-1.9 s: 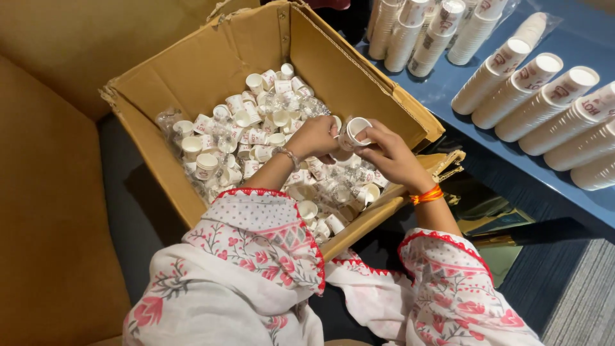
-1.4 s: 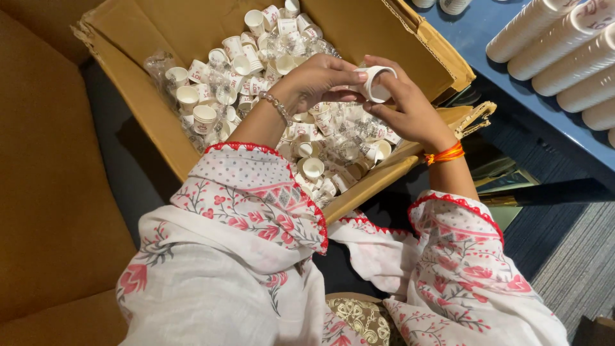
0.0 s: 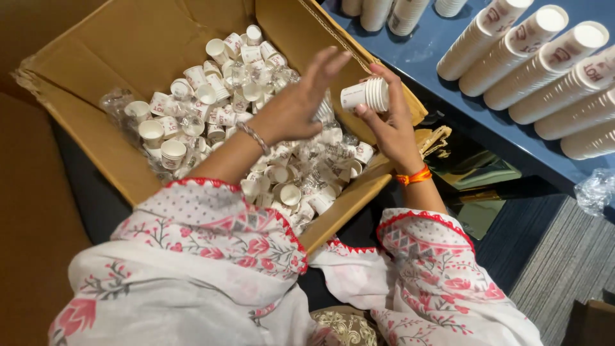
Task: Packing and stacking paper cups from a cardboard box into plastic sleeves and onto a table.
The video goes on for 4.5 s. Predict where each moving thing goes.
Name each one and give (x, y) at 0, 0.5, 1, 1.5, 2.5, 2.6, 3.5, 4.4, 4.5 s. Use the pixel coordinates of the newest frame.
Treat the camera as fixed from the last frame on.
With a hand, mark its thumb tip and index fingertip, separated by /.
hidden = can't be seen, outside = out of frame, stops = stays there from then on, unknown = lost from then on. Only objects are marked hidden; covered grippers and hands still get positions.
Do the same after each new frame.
open cardboard box of loose cups: (231, 111) (231, 111) (231, 111) (231, 111) (231, 111) (231, 111) (243, 110) (200, 109) (198, 114)
stack of white paper cups: (365, 95) (341, 124) (327, 121) (333, 119) (350, 96) (353, 98) (433, 92) (499, 213) (508, 225)
left hand: (313, 123)/(343, 51) (348, 148)/(353, 79) (272, 153)/(276, 142) (274, 148)/(277, 140) (327, 80)/(322, 90) (336, 90)/(328, 99) (327, 230)/(328, 188) (221, 185)/(189, 182) (222, 184)/(188, 184)
right hand: (353, 112)/(365, 72) (334, 138)/(337, 103) (326, 133)/(326, 105) (330, 132)/(330, 105) (350, 109)/(357, 81) (348, 109)/(357, 77) (421, 103)/(446, 82) (508, 220)/(514, 201) (516, 234)/(523, 214)

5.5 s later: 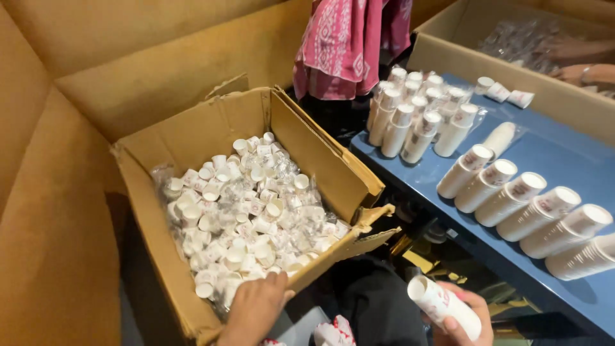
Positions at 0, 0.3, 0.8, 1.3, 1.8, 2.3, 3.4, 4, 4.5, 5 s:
open cardboard box of loose cups: (245, 211) (222, 182) (250, 174) stops
stack of white paper cups: (444, 308) (338, 194) (315, 175) (315, 167) (307, 154) (299, 172) (315, 170) (361, 299) (348, 301) (339, 305)
left hand: (291, 296)/(279, 285) (282, 281)/(275, 268) (258, 201)/(258, 197) (258, 224)/(265, 217) (280, 166)/(276, 140) (301, 197)/(296, 154) (266, 247)/(268, 241) (329, 271)/(309, 242) (338, 292)/(325, 256) (325, 286)/(320, 234)
right hand: (451, 318)/(458, 293) (335, 203)/(347, 184) (310, 179)/(316, 168) (309, 172)/(318, 159) (304, 164)/(308, 148) (294, 182)/(294, 163) (310, 188)/(316, 163) (353, 321)/(367, 283) (346, 332)/(354, 296) (346, 324)/(338, 295)

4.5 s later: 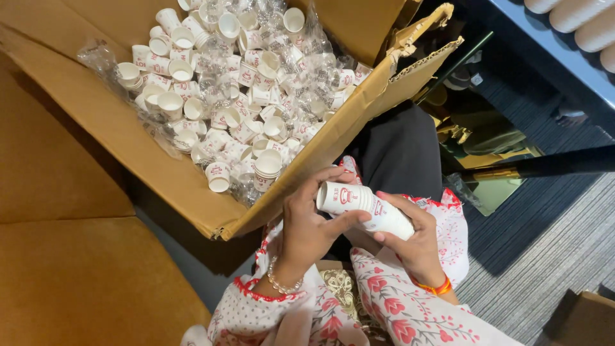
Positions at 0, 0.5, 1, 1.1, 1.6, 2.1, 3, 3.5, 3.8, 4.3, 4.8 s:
stack of white paper cups: (377, 212) (364, 212) (344, 96) (323, 51) (271, 3) (291, 14) (285, 6) outside outside outside outside
left hand: (368, 214)/(345, 172) (357, 221)/(339, 151) (241, 62)/(231, 50) (247, 75)/(239, 66) (261, 98)/(255, 85) (266, 58)/outside (270, 72)/(264, 72) (262, 94)/(255, 73) (219, 2)/outside outside outside
right hand: (374, 237)/(378, 198) (375, 233)/(360, 199) (361, 132)/(355, 82) (342, 88)/(337, 42) (291, 49)/(289, 9) (304, 51)/(310, 15) (310, 52)/(307, 14) (307, 36)/outside (311, 34)/outside (301, 45)/(303, 2) (343, 33)/outside

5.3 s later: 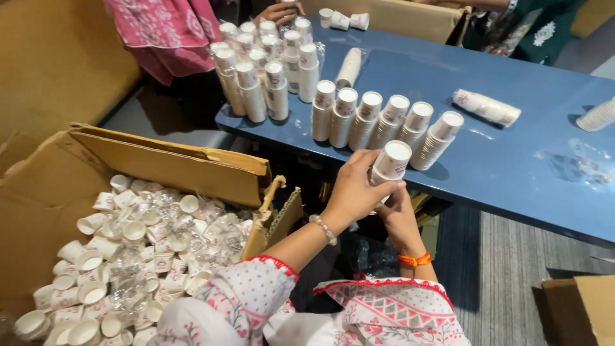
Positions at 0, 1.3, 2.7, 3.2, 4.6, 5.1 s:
stack of white paper cups: (388, 169) (428, 168) stops
stack of white paper cups: hidden hidden hidden (165, 258) (159, 235) (173, 231)
left hand: (401, 184)/(386, 153) (248, 221)/(235, 196) (162, 251)/(157, 248) (169, 252)/(169, 254) (141, 231)/(147, 228) (170, 229)/(163, 223)
right hand: (372, 204)/(379, 177) (306, 205)/(302, 200) (188, 254)/(181, 239) (155, 268)/(136, 250) (179, 242)/(167, 228) (162, 253)/(151, 231)

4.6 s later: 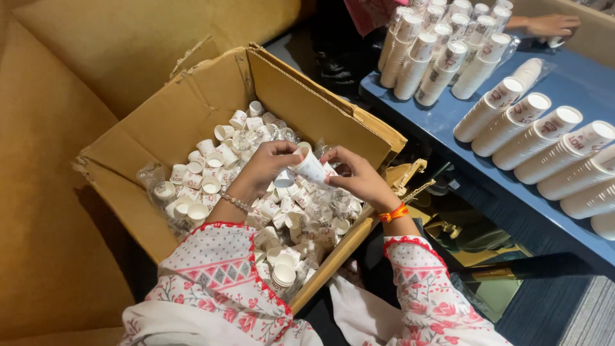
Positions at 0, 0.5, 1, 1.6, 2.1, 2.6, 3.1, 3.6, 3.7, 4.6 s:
stack of white paper cups: (312, 167) (323, 169) (314, 177) (324, 165) (319, 170) (317, 167) (322, 172) (342, 158) (338, 156) (330, 179)
left hand: (301, 157)/(303, 156) (318, 166)/(307, 157) (327, 191)/(312, 127) (293, 227)/(296, 211) (306, 174)/(300, 174) (299, 167)/(301, 172) (285, 168)/(283, 167) (282, 183)/(283, 165) (298, 178)/(291, 152) (292, 162)/(292, 147)
right hand: (327, 182)/(322, 165) (317, 185)/(314, 161) (315, 187)/(312, 185) (329, 165)/(336, 153) (319, 179)/(315, 154) (321, 176)/(316, 152) (320, 179)/(316, 157) (338, 169)/(340, 149) (335, 167)/(336, 146) (326, 188)/(329, 171)

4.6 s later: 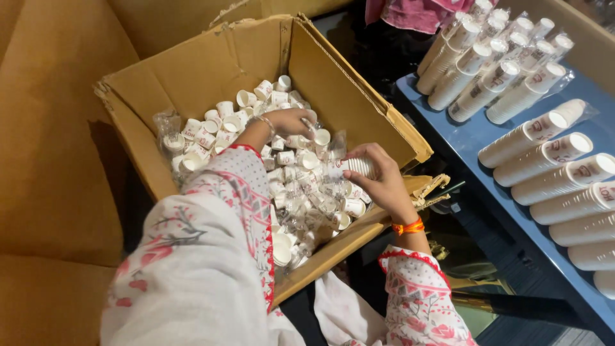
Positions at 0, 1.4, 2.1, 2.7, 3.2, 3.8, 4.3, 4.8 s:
stack of white paper cups: (350, 167) (353, 163) (350, 157) (369, 150) (353, 157) (351, 146) (357, 145) (357, 147)
left hand: (310, 141)/(313, 127) (346, 155)/(342, 155) (265, 140)/(268, 127) (329, 163)/(369, 108) (354, 93)/(365, 121) (251, 123)/(251, 111) (344, 132)/(337, 125) (329, 164)/(314, 101)
right hand: (344, 175)/(351, 158) (346, 178)/(353, 150) (345, 168)/(352, 146) (366, 158)/(378, 142) (355, 170)/(359, 148) (353, 158)/(357, 138) (363, 162)/(372, 140) (363, 171)/(366, 141)

